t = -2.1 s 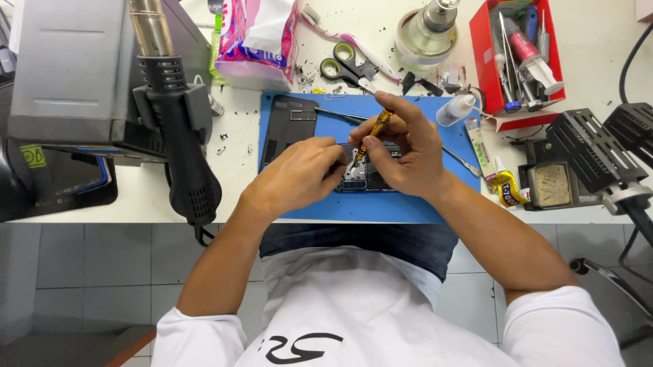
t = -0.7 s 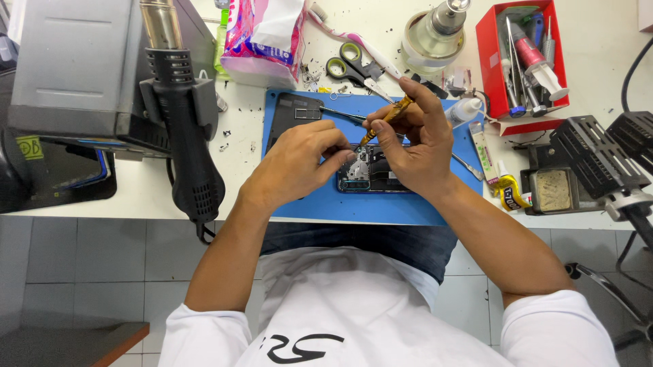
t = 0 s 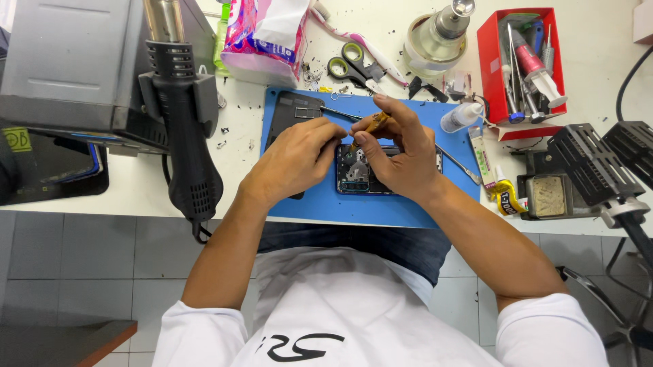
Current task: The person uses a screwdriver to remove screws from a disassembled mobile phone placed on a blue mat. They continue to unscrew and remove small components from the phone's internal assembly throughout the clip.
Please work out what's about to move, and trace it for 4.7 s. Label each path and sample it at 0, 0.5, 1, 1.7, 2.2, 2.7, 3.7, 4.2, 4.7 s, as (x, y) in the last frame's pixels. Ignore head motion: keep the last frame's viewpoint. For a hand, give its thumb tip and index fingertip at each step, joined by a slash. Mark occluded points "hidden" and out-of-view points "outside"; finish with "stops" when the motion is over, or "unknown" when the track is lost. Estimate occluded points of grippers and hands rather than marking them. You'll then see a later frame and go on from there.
yellow precision screwdriver: (370, 128) (360, 140) hidden hidden hidden hidden hidden (350, 157) (348, 155)
left hand: (333, 141)/(346, 139) (331, 139)/(345, 138) (341, 174)/(351, 162) (360, 170)/(351, 166) (352, 175)/(354, 177) (358, 177)/(343, 168) (339, 173)/(346, 165) (332, 154)/(336, 159) (335, 152)/(329, 164)
right hand: (361, 135)/(379, 95) (351, 149)/(360, 112) (339, 162)/(337, 143) (340, 176)/(334, 139) (333, 168)/(327, 155) (347, 156)/(337, 143) (348, 160)/(339, 144) (341, 161)/(332, 142) (349, 162)/(334, 139)

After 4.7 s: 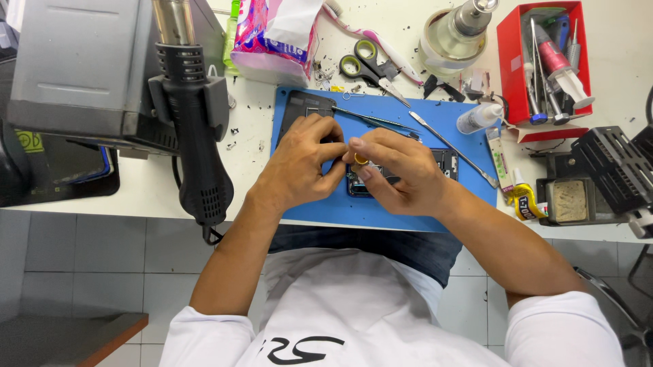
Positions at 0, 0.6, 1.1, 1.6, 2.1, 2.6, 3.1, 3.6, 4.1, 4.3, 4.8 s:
yellow precision screwdriver: (360, 159) (358, 165) (360, 163) (357, 154) (390, 121) (389, 120) (390, 128) (408, 177) (406, 176) (401, 181) (393, 197)
left hand: (345, 154)/(340, 166) (345, 155)/(339, 165) (349, 151)/(338, 164) (347, 155)/(336, 166) (353, 161)/(354, 153) (357, 148)/(352, 150) (357, 150)/(357, 149) (363, 171)/(364, 161) (362, 166)/(364, 161) (361, 163)/(363, 161) (354, 160)/(367, 153)
right hand: (361, 166)/(346, 144) (352, 169)/(343, 148) (354, 167)/(340, 147) (352, 163)/(345, 134) (388, 123)/(413, 76) (386, 119)/(413, 75) (383, 128)/(400, 87) (404, 175)/(422, 145) (391, 179)/(405, 155) (391, 182)/(396, 165) (389, 202)/(382, 182)

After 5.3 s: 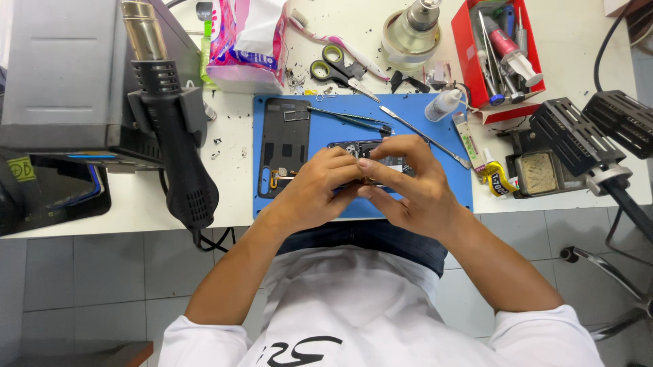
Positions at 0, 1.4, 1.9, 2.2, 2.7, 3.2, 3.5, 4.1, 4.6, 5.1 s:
yellow precision screwdriver: hidden (367, 175) (374, 177) (372, 173) (370, 172) (368, 172) (368, 169) (387, 154) (387, 148) (369, 160)
left hand: (367, 187)/(372, 182) (354, 189)/(357, 165) (353, 188)/(352, 167) (354, 188)/(353, 167) (353, 189)/(353, 167) (353, 189)/(353, 166) (354, 190)/(351, 167) (353, 188)/(355, 169) (357, 178)/(353, 178) (336, 171)/(342, 169)
right hand: (364, 182)/(361, 161) (370, 175)/(358, 160) (370, 179)/(362, 159) (370, 176)/(362, 155) (367, 178)/(362, 151) (367, 174)/(354, 151) (367, 175)/(355, 146) (383, 161)/(395, 121) (382, 151)/(402, 110) (363, 169)/(370, 132)

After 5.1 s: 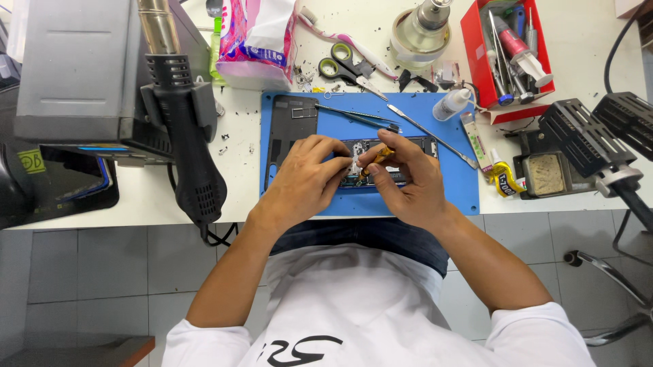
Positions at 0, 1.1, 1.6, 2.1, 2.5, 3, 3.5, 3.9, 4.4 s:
left hand: (343, 170)/(350, 168) (336, 168)/(348, 167) (328, 168)/(349, 166) (328, 168)/(349, 165) (329, 167)/(347, 166) stops
right hand: (371, 168)/(380, 131) (349, 178)/(341, 165) (354, 176)/(343, 164) (362, 174)/(346, 161) (352, 183)/(336, 162) (351, 184)/(332, 169) (354, 180)/(333, 166) (353, 181)/(328, 171) (361, 176)/(338, 157)

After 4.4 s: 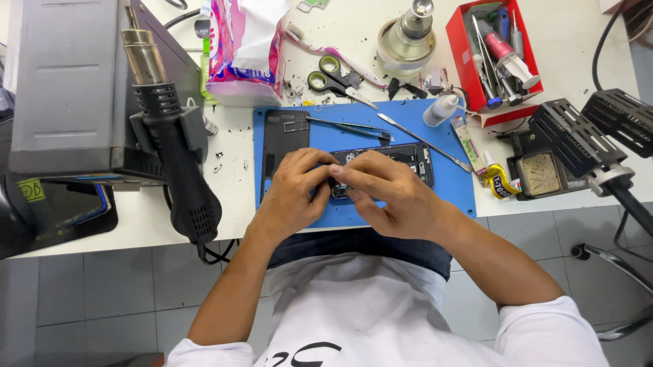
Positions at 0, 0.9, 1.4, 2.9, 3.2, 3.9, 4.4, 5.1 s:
yellow precision screwdriver: hidden (354, 174) (371, 162) hidden hidden hidden hidden hidden
left hand: (327, 177)/(339, 178) (328, 178)/(344, 173) (341, 188)/(339, 188) (337, 196)/(342, 184) (338, 191)/(348, 188) (342, 198)/(354, 197) (340, 196)/(341, 192) (347, 209)/(344, 172)
right hand: (352, 189)/(327, 172) (348, 183)/(339, 157) (374, 161)/(376, 131) (323, 187)/(312, 171) (329, 195)/(312, 175) (331, 195)/(318, 172) (331, 202)/(318, 179) (330, 196)/(317, 180)

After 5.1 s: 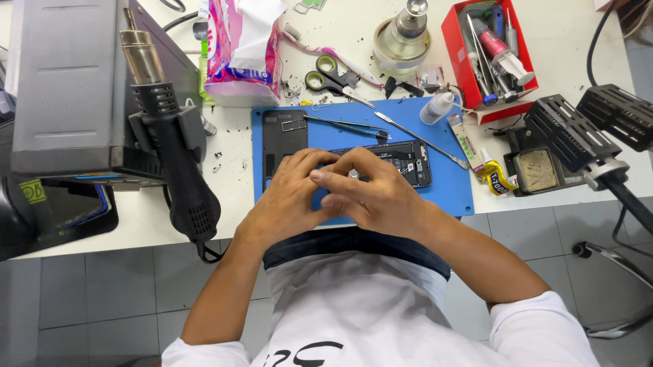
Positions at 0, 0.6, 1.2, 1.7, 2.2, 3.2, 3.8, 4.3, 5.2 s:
left hand: (345, 207)/(341, 170) (338, 200)/(340, 175) (338, 200)/(336, 181) (338, 200)/(338, 178) (344, 206)/(340, 177) (332, 203)/(339, 179) (331, 201)/(335, 182) (330, 202)/(333, 190) (324, 202)/(332, 185)
right hand: (327, 194)/(314, 178) (333, 189)/(314, 178) (328, 186)/(307, 171) (330, 187)/(312, 165) (332, 183)/(311, 159) (342, 174)/(335, 137) (338, 175)/(330, 142) (345, 170)/(341, 134) (342, 160)/(338, 120)

